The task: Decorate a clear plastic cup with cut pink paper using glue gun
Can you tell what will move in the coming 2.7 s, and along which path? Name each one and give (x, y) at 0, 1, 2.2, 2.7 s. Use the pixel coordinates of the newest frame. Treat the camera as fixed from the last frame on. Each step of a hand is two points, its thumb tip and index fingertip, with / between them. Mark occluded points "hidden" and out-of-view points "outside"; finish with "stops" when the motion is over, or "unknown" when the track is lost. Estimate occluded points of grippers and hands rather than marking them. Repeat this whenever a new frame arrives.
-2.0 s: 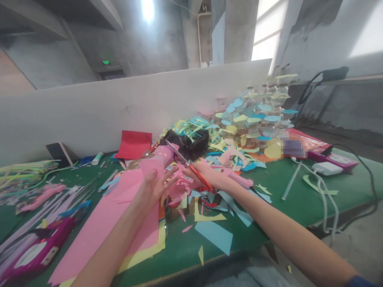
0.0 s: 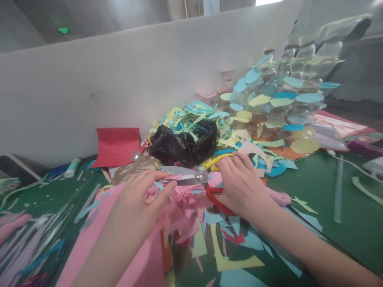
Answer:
clear plastic cup with pink paper: (163, 191) (172, 212) (166, 213) (181, 196)
scissors with red and yellow handles: (206, 180) (209, 178) (201, 194) (197, 188)
right hand: (207, 180)/(218, 178) (207, 181)/(218, 179) (201, 193)/(203, 187) (200, 193)/(189, 172)

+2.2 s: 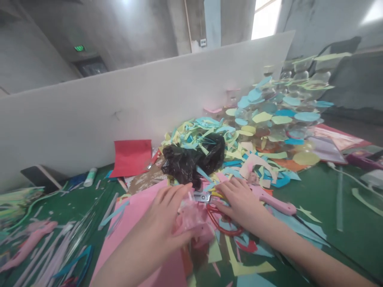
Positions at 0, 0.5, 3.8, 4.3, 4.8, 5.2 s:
clear plastic cup with pink paper: (190, 218) (201, 204) hidden hidden hidden hidden
black plastic bag: (193, 159) (193, 159) (192, 152) (188, 153) (190, 144) (188, 135)
left hand: (196, 227)/(193, 189) (201, 207)/(192, 178) (175, 140)/(177, 142) (182, 154)/(182, 140) (162, 130)/(168, 108) (155, 120)/(153, 91)
right hand: (214, 201)/(215, 195) (219, 201)/(205, 182) unknown

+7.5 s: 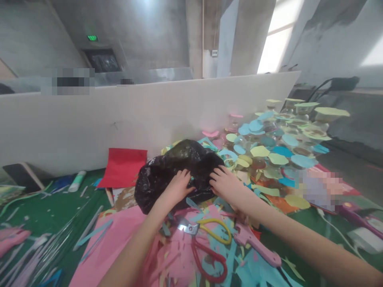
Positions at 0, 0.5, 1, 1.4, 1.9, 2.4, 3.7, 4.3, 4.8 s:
left hand: (193, 189)/(194, 178) (192, 191)/(200, 182) (186, 186)/(189, 179) (180, 186)/(184, 187) (123, 256)/(119, 243) (106, 262)/(100, 253) outside outside outside
right hand: (213, 188)/(213, 188) (239, 211)/(235, 212) (282, 250)/(275, 252) (269, 268)/(260, 275) (263, 276)/(262, 285) outside outside outside outside

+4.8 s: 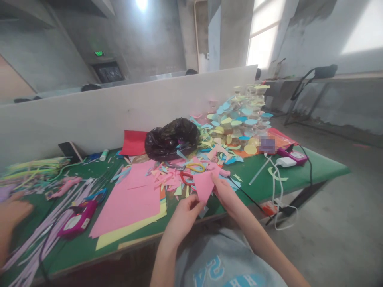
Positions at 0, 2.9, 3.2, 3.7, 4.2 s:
small pink paper piece: (203, 186) (180, 186) (191, 193) (191, 193) (192, 188)
right hand: (209, 173)/(205, 187) (200, 179)/(192, 187) (194, 187)/(195, 191) (198, 182)/(199, 184) (196, 194)/(190, 194)

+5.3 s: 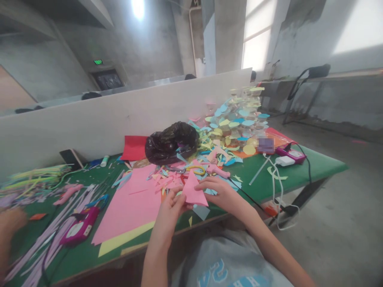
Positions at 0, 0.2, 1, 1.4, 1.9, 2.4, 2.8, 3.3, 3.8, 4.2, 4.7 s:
small pink paper piece: (193, 191) (192, 188) (192, 189) (191, 188) (192, 187) (199, 191) (200, 192) (199, 193) (200, 193) stops
left hand: (189, 193)/(186, 189) (190, 193)/(187, 189) (189, 192)/(187, 190) (192, 194)/(192, 192) (195, 193)/(194, 198) (198, 196)/(198, 204) (198, 197)/(199, 205) (198, 197)/(198, 206) (198, 198)/(198, 204) (201, 195)/(202, 201) (201, 196)/(201, 204)
right hand: (200, 192)/(194, 192) (199, 188)/(195, 191) (201, 195)/(193, 194) (196, 189)/(197, 194) (195, 189)/(197, 185) (198, 182)/(201, 193) stops

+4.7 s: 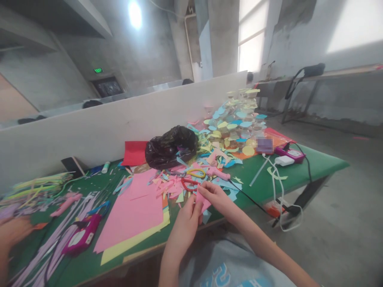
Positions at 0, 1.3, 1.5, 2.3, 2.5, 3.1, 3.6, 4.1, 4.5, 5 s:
small pink paper piece: (202, 199) (190, 193) (186, 192) (188, 196) (190, 195) (189, 197) (190, 194) (189, 193) (189, 195) (188, 197)
left hand: (202, 199)/(202, 207) (191, 195)/(189, 205) (187, 194)/(185, 204) (190, 194)/(186, 206) (191, 195)/(187, 207) (190, 197)/(187, 208) (192, 196)/(188, 207) (190, 196)/(186, 208) (189, 197)/(187, 207) (194, 204)/(192, 205)
right hand: (197, 186)/(204, 196) (194, 194)/(200, 198) (195, 197)/(199, 195) (196, 201)/(198, 198) (197, 202)/(200, 200) (196, 202)/(199, 203) (195, 203)/(199, 196) (192, 200)/(198, 214) (192, 199)/(194, 214) (191, 203)/(194, 214)

